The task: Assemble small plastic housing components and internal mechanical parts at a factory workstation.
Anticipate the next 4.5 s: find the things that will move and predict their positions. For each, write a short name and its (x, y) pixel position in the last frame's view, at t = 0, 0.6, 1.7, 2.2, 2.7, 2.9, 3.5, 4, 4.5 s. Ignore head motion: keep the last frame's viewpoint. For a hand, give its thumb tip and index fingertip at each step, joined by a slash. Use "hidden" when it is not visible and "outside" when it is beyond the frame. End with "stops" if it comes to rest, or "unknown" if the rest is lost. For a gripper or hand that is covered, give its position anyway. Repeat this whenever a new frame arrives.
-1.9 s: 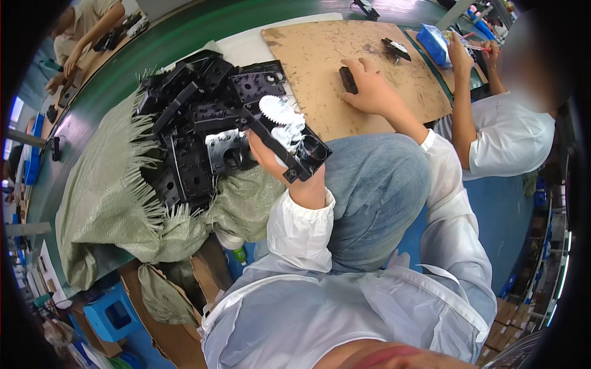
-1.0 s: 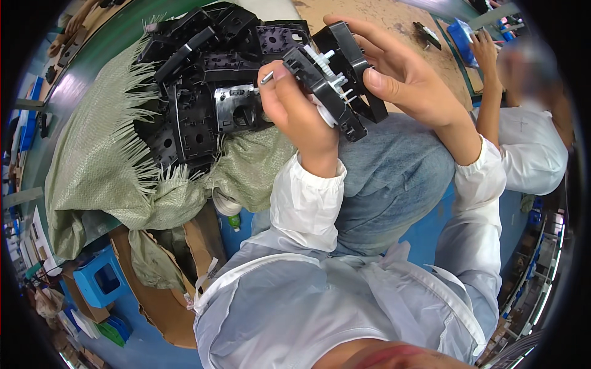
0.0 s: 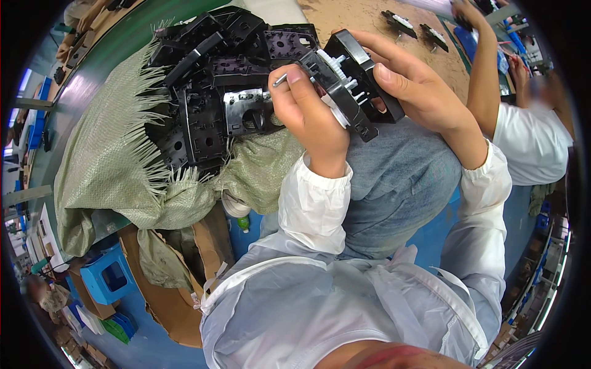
black gearbox base with white gears: (338, 94) (338, 92) (338, 90) (299, 44) (162, 84) (256, 57) (119, 149) outside outside
black plastic housing cover: (366, 74) hidden (357, 76) (345, 43) (268, 49) (317, 51) (218, 88) outside outside
left hand: (292, 70)/(307, 70) (291, 69)/(307, 69) (291, 69)/(310, 70) (375, 77)/(316, 37) (373, 77)/(326, 42) (385, 80)/(341, 41) (377, 78)/(345, 51) (350, 68)/(315, 38) (366, 76)/(367, 73)

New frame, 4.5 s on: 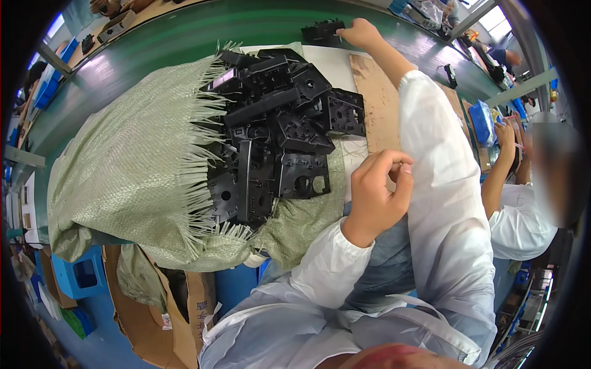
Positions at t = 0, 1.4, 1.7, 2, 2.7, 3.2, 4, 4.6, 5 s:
black gearbox base with white gears: (321, 36) (402, 54) (402, 54) (402, 54) (402, 54) hidden hidden hidden hidden
black plastic housing cover: (323, 30) (391, 51) (391, 51) (391, 51) (391, 51) hidden hidden hidden hidden
black gearbox base with white gears: hidden (426, 101) (440, 125) (377, 184) (400, 181) (400, 179) (417, 184) (407, 189) (404, 193)
black plastic housing cover: (344, 113) (507, 187) (483, 181) (477, 180) (433, 184) (430, 180) (436, 185) (426, 196) (432, 204)
left hand: (407, 167)/(408, 164) (419, 108)/(417, 106) (439, 126)/(437, 121) (354, 166)/(367, 143) (373, 148)/(382, 149) (376, 145)/(383, 146) (393, 153)/(398, 152) (397, 157)/(404, 156) (399, 164)/(410, 163)
right hand: (338, 33)/(350, 25) (502, 197)/(499, 162) (495, 169)/(473, 153) (486, 153)/(453, 150) (439, 156)/(408, 160) (438, 154)/(411, 152) (448, 158)/(430, 133) (444, 175)/(425, 145) (446, 186)/(432, 152)

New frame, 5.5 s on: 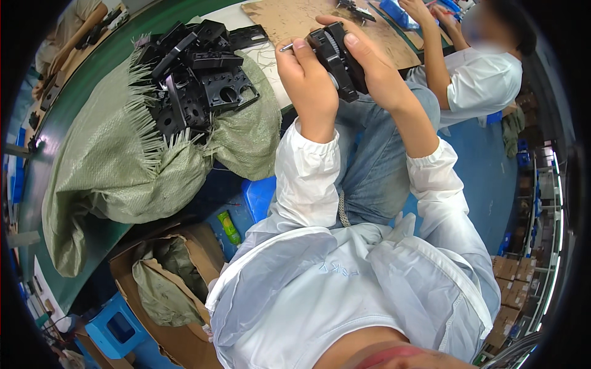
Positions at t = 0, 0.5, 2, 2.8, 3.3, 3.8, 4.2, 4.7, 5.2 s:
black gearbox base with white gears: (332, 63) (331, 68) (390, 31) outside stops
black plastic housing cover: (349, 57) (344, 63) (399, 37) outside stops
black plastic housing cover: (248, 37) (248, 37) (248, 37) (248, 37) (271, 14) (391, 34) (401, 58) (388, 52) (344, 27)
black gearbox base with white gears: hidden hidden (364, 14) (364, 14) (364, 14) (364, 14) (364, 14) (364, 19) (293, 35)
left hand: (297, 41)/(306, 41) (299, 45)/(313, 44) (392, 74)/(380, 44) (311, 42)/(300, 26) (321, 36)/(316, 31) (357, 36)/(349, 36) (360, 27)/(352, 27) (351, 28)/(349, 27) (253, 30)/(263, 33)
right hand: (349, 35)/(320, 22) (344, 42)/(324, 26) (424, 63)/(402, 52) outside (279, 34)/(268, 7) (379, 41)/(393, 41) (388, 63)/(403, 63) (392, 61)/(393, 53) (358, 42)/(344, 31)

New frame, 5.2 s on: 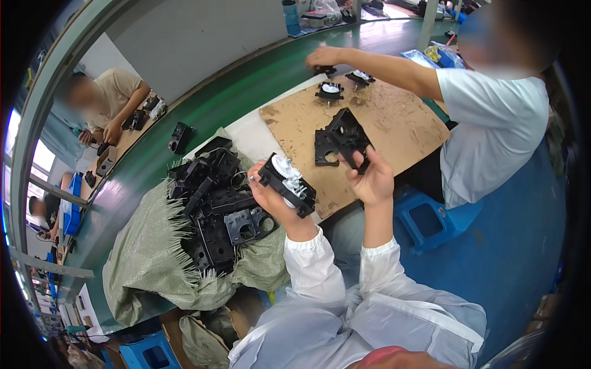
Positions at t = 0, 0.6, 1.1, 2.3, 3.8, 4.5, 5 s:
black plastic housing cover: (351, 138) (349, 138) (334, 149) (328, 156) (308, 138) (251, 91) (251, 91)
black gearbox base with white gears: (287, 184) (287, 183) (314, 172) (317, 167) (296, 142) (251, 96) (251, 96)
black plastic housing cover: (325, 149) (325, 149) hidden hidden hidden (313, 133) (377, 114)
left hand: (256, 175)/(267, 171) (255, 173)/(269, 163) (278, 157)/(294, 151) (286, 154)/(301, 157) (320, 149)/(297, 138) (329, 152)/(308, 134) (356, 111)/(347, 104)
right hand: (371, 148)/(355, 136) (381, 139)/(348, 128) (353, 164)/(343, 133) (346, 165)/(332, 143) (311, 96)/(302, 102) (308, 77)/(307, 75) (385, 102)/(371, 106)

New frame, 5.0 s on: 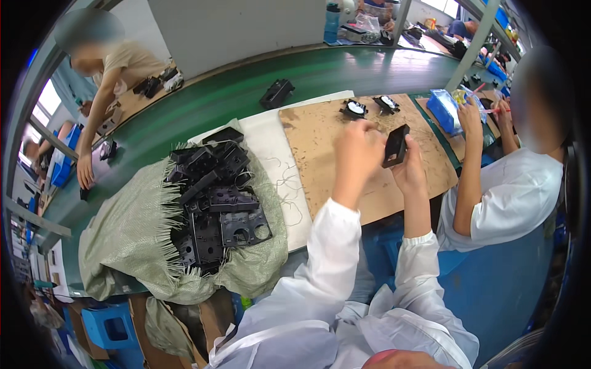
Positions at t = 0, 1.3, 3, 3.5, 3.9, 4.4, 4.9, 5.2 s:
black plastic housing cover: (396, 146) (368, 192) (358, 206) (356, 205) (358, 204) (359, 202) (357, 199) (365, 185)
black gearbox base with white gears: (354, 109) (325, 189) (337, 201) (336, 201) (341, 201) (344, 201) (346, 197) (355, 181)
left hand: (378, 138)/(370, 129) (298, 163)/(308, 158) (319, 168)/(328, 173) (316, 168)/(327, 173) (321, 169)/(330, 173) (324, 171)/(331, 175) (330, 168)/(334, 171) (363, 193)/(351, 173)
right hand: (407, 137)/(392, 137) (380, 178)/(365, 155) (366, 186)/(350, 165) (365, 184)/(349, 166) (367, 184)/(351, 166) (366, 182)/(349, 167) (364, 181)/(353, 163) (373, 176)/(380, 152)

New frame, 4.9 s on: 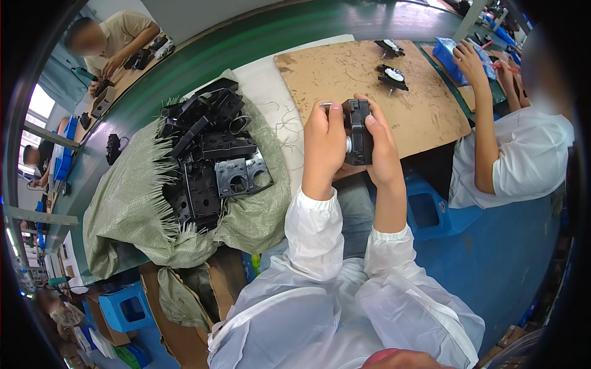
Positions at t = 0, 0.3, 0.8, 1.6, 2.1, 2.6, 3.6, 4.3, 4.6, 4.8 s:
black plastic housing cover: (364, 132) (363, 114) (320, 117) (279, 31) (154, 81) stops
black gearbox base with white gears: (352, 132) (351, 111) (307, 116) (280, 36) (153, 85) stops
black plastic housing cover: (220, 87) (220, 87) (220, 87) (220, 87) (230, 79) (381, 84) (416, 122) (367, 126) (362, 112) (340, 109)
black gearbox base with white gears: (392, 77) (392, 77) (392, 77) hidden hidden hidden (367, 84) (307, 117) (301, 122) (298, 122)
left hand: (333, 106)/(338, 111) (370, 130)/(356, 110) (363, 138)/(349, 109) (306, 95)/(304, 90) (306, 93)/(307, 91) (344, 95)/(341, 95) (367, 84)/(361, 85) (276, 94)/(291, 106) (263, 99)/(282, 98) (259, 97)/(282, 96)
right hand: (370, 117)/(357, 100) (380, 111)/(386, 88) (384, 98)/(365, 87) (310, 21)/(315, 12) (250, 72)/(231, 67) (384, 83)/(385, 72) (414, 125)/(421, 107) (371, 136)/(362, 107) (365, 131)/(363, 107) (355, 107)/(335, 110)

